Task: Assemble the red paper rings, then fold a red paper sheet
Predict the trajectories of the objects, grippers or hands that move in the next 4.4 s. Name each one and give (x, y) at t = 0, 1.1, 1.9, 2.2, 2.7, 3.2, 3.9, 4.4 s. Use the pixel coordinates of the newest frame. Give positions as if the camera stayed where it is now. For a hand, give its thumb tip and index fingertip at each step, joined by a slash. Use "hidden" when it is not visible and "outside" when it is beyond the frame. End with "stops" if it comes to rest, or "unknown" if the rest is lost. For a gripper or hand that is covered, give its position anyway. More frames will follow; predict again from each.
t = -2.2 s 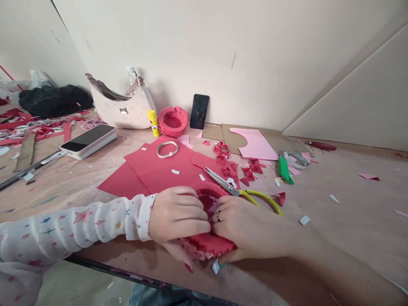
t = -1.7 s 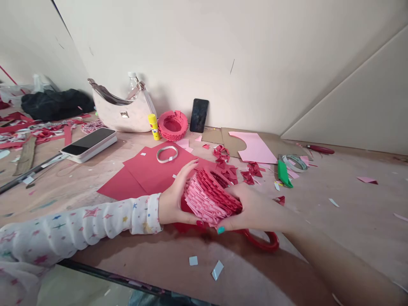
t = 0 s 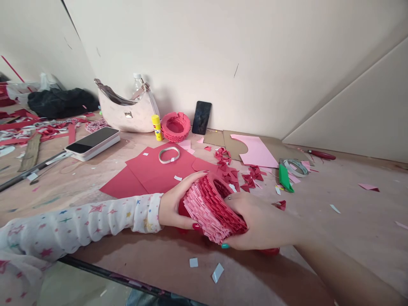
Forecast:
red and pink paper ring stack: (212, 209) (215, 212) (211, 216) (212, 217) (214, 220) (213, 220) (203, 177) (199, 176)
left hand: (199, 232)/(206, 173) (201, 227)/(209, 173) (196, 246)/(210, 182) (193, 249)/(206, 175) (200, 215)/(196, 164) (199, 207)/(201, 167) (174, 157)/(207, 170) (179, 161)/(203, 170)

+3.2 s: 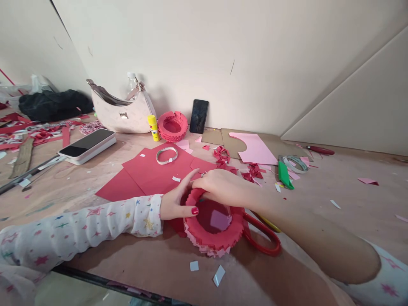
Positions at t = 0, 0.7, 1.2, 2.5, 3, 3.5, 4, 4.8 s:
red and pink paper ring stack: (214, 221) (202, 177) (198, 177) (203, 188) (202, 180) (230, 150) (246, 142) hidden
left hand: (198, 209)/(200, 167) (171, 158)/(205, 170) (177, 162)/(202, 170) (184, 166)/(207, 182) (179, 163)/(203, 175) (185, 164)/(193, 148) (175, 134)/(180, 130) (181, 134)/(182, 136)
right hand: (202, 193)/(199, 200) (210, 167)/(214, 169) (200, 166)/(197, 162) (200, 173)/(201, 171) (201, 168)/(201, 166) (231, 146)/(226, 144) (251, 137)/(252, 136) unknown

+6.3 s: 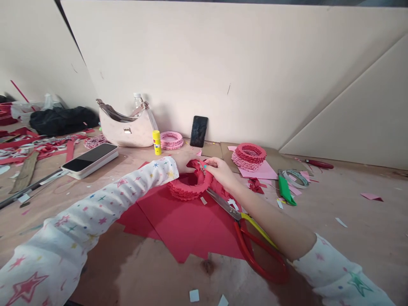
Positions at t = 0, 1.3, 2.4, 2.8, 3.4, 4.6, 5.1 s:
right hand: (205, 167)/(203, 164) (197, 163)/(195, 160) (192, 160)/(190, 158) (191, 161)/(188, 159) (214, 155)/(209, 155) (209, 171)/(204, 169) (207, 176)/(199, 172)

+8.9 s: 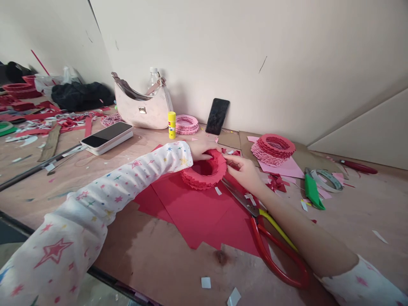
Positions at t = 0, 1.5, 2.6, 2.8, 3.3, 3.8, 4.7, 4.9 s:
red paper ring stack: (204, 169) (203, 169) (200, 172) (199, 172) (195, 176) (194, 178) (191, 180) (190, 181)
right hand: (225, 165)/(217, 156) (230, 165)/(225, 165) (222, 166)/(214, 165) (221, 168)/(212, 162) (216, 171)/(213, 166) (215, 172)/(211, 165) (197, 186)/(194, 177) (196, 188)/(192, 180)

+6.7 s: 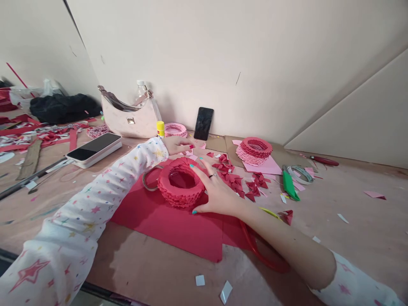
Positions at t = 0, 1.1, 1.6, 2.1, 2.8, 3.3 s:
red and pink paper ring stack: (254, 151) (254, 151) (254, 151) (254, 152) (246, 152) (244, 142)
red paper ring stack: (182, 183) (200, 152) (200, 145) (195, 144) (193, 144) (192, 142)
left hand: (192, 149)/(195, 149) (179, 138)/(182, 142) (184, 136)/(203, 139) (182, 135)/(199, 139) (178, 135)/(198, 138) (177, 132)/(197, 134)
right hand: (195, 212)/(191, 165) (215, 166)/(218, 148) (209, 165)/(221, 138) (261, 148)/(262, 153) (252, 149)/(255, 151) (254, 135)/(245, 135)

